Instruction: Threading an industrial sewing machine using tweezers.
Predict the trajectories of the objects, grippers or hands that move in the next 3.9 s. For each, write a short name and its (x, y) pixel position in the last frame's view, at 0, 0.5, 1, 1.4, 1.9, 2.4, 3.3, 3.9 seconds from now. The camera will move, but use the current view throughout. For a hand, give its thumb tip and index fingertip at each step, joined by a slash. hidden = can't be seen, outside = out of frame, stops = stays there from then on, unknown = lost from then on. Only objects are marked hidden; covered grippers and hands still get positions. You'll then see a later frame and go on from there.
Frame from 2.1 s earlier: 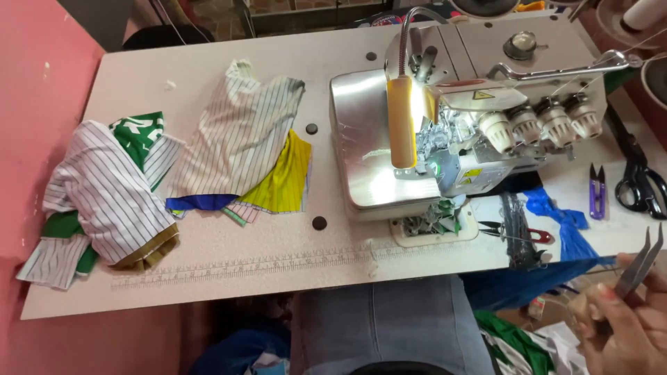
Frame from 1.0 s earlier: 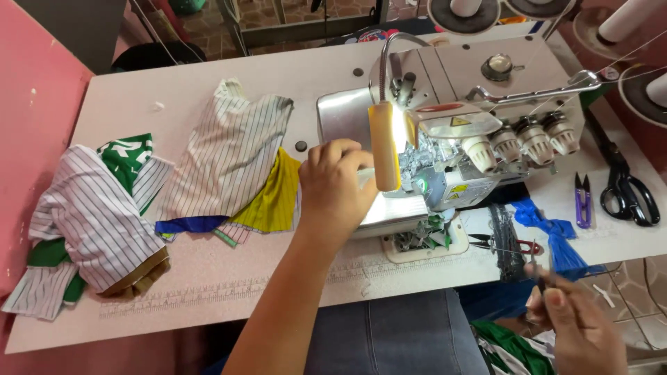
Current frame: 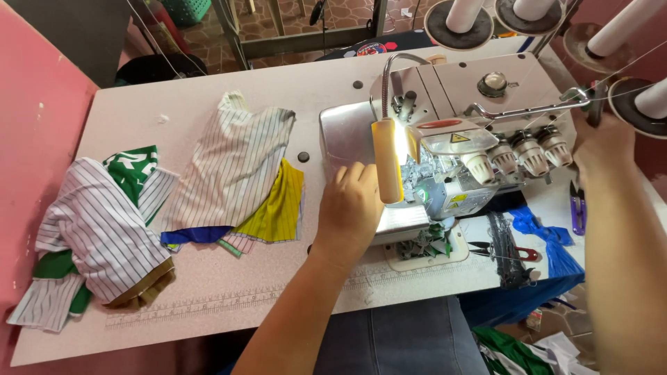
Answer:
metal tweezers: (595, 107) (600, 128) (604, 146) (620, 204) (619, 205) (509, 307) (592, 226) (528, 254)
purple thread snips: (577, 208) (577, 208) (577, 208) (577, 208) (597, 208) (486, 271) (571, 223) (566, 219)
left hand: (364, 189)/(368, 193) (368, 183)/(371, 192) (349, 158)/(348, 160) (373, 181)/(363, 155) (370, 194)/(366, 194) (363, 223)/(361, 223) (365, 187)/(358, 155) (376, 191)/(378, 189)
right hand: (570, 108)/(566, 127) (566, 128)/(568, 124) (585, 173)/(582, 157) (584, 201)/(601, 204) (601, 205)/(611, 204) (474, 284)/(485, 241) (552, 224)/(575, 222) (514, 253)/(520, 230)

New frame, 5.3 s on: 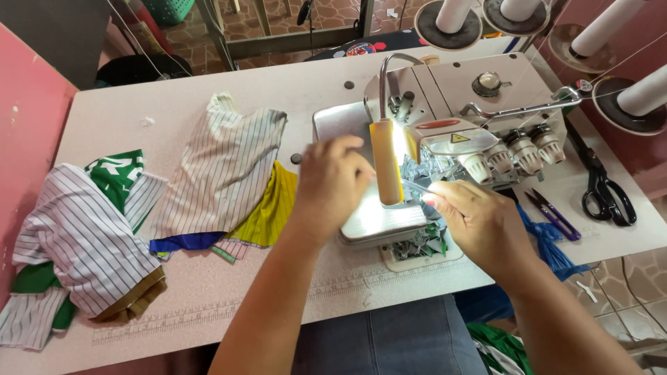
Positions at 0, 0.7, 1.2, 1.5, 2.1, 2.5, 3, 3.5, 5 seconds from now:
metal tweezers: (425, 192) (426, 332) (533, 267) (520, 175) (511, 170) (506, 165) (509, 163) (507, 163) (487, 160)
left hand: (365, 175)/(363, 177) (411, 214)/(388, 202) (422, 218)/(415, 223) (420, 211)/(420, 214) (404, 360)/(400, 350) (427, 212)/(393, 218) (429, 353)/(428, 349) (440, 250)/(409, 227) (424, 196)/(417, 196)
right hand: (429, 197)/(429, 192) (435, 342)/(433, 329) (510, 266)/(502, 255) (497, 179)/(516, 143) (492, 178)/(504, 151) (497, 179)/(509, 151) (497, 170)/(509, 149) (493, 172)/(505, 146) (491, 180)/(493, 131)

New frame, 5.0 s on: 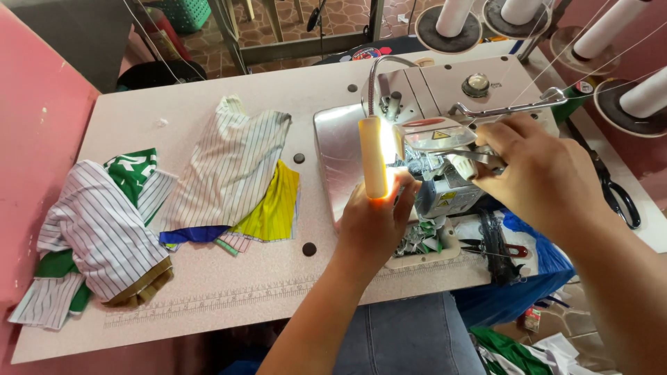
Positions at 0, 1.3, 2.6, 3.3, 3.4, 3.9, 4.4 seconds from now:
metal tweezers: (475, 156) (469, 153) (550, 204) (573, 208) (576, 208) (595, 211) (609, 203)
purple thread snips: hidden hidden (560, 209) (434, 299) (427, 296) (580, 213) (561, 210)
white thread strand: hidden (378, 254) hidden (403, 234) (403, 234) hidden hidden
left hand: (412, 189)/(405, 189) (405, 285)/(398, 297) (334, 363)/(323, 343) (329, 335)/(319, 316) (336, 338)/(330, 317) (343, 236)/(365, 226) (394, 211)/(401, 202)
right hand: (479, 176)/(480, 128) (473, 177)/(475, 132) (557, 215)/(565, 213) (430, 310)/(433, 306) (423, 304)/(436, 315) (571, 213)/(589, 222) (601, 208)/(593, 217)

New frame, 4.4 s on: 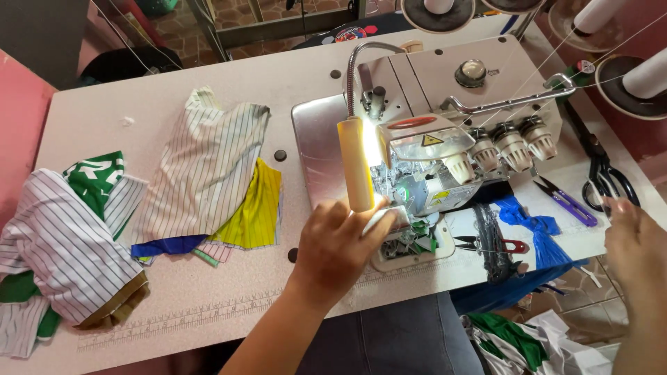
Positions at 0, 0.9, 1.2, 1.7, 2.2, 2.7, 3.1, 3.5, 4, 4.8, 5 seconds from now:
metal tweezers: (615, 194) (501, 270) (491, 271) (471, 313) (459, 335) (447, 311) (477, 266) (472, 252) (474, 248) (440, 238) (437, 238)
white thread strand: hidden (356, 255) (380, 248) (393, 234) (398, 241) (395, 245) (402, 214) (406, 188) (405, 191) hidden hidden
left hand: (386, 217)/(393, 208) (312, 313)/(307, 308) (317, 302)/(317, 298) (357, 279)/(358, 282) (366, 277)/(363, 283) (350, 272)/(361, 268) (326, 223)/(333, 210) (376, 204)/(369, 191) (366, 193)/(364, 196) (370, 192)/(368, 186) (368, 193)/(367, 187)
right hand: (606, 200)/(596, 208) (487, 261)/(480, 242) (477, 272)/(469, 261) (450, 330)/(456, 296) (400, 329)/(408, 306) (402, 308)/(411, 299) (433, 247)/(449, 241) (426, 224)/(442, 223) (430, 224)/(448, 225) (411, 206)/(423, 215) (411, 205)/(420, 213)

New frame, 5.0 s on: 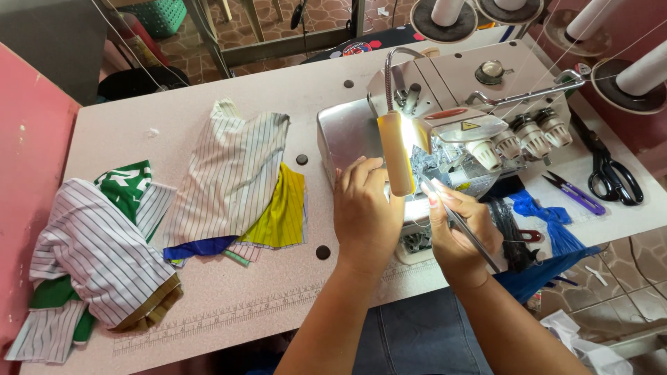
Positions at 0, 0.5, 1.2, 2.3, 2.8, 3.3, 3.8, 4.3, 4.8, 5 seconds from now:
metal tweezers: (461, 224) (457, 223) (454, 222) (453, 220) (452, 219) (452, 223) (500, 259) (466, 285) stops
white thread strand: hidden hidden hidden hidden hidden hidden (424, 210) (415, 233) stops
left hand: (390, 189)/(389, 183) (391, 189)/(389, 183) (392, 188)/(389, 184) (390, 187)/(387, 184) (390, 188)/(387, 185) (390, 188)/(387, 185) (409, 220)/(411, 201) (385, 225)/(396, 231) (382, 220)/(397, 232) (382, 220)/(396, 232)
right hand: (434, 195)/(443, 202) (430, 194)/(439, 200) (427, 193)/(437, 201) (420, 190)/(434, 198) (423, 188)/(432, 199) (419, 189)/(431, 199) (456, 236)/(474, 236) (420, 282)/(437, 261) (414, 275)/(430, 263) (414, 275)/(427, 263)

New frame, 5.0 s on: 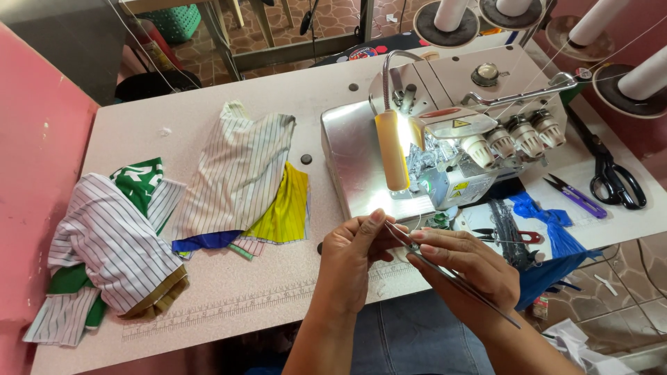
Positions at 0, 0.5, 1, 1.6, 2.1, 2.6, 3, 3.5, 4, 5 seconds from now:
metal tweezers: (453, 276) (456, 273) (482, 242) (616, 223) (581, 249) (542, 279) (506, 305) (608, 203) (531, 246) (507, 274)
purple thread snips: (576, 196) (576, 196) (576, 196) (576, 196) (578, 200) (498, 258) (476, 258) (588, 203) (585, 198) (585, 198)
white thread strand: (413, 225) (414, 224) (416, 199) (424, 222) (441, 232) (437, 216) (435, 217) (431, 213) (432, 216) (421, 220)
left hand: (380, 213)/(394, 225) (380, 210)/(395, 219) (386, 207)/(386, 199) (449, 269)/(450, 263) (449, 282)/(453, 272) (408, 247)/(422, 243) (417, 252)/(432, 246) (370, 245)/(402, 233) (441, 268)/(434, 245) (360, 235)/(394, 225)
right hand: (408, 263)/(420, 252) (418, 260)/(426, 251) (450, 227)/(464, 227) (613, 212)/(594, 199) (577, 208)/(582, 202) (507, 278)/(498, 250) (472, 278)/(473, 249) (580, 203)/(610, 199) (536, 224)/(484, 244) (447, 283)/(459, 261)

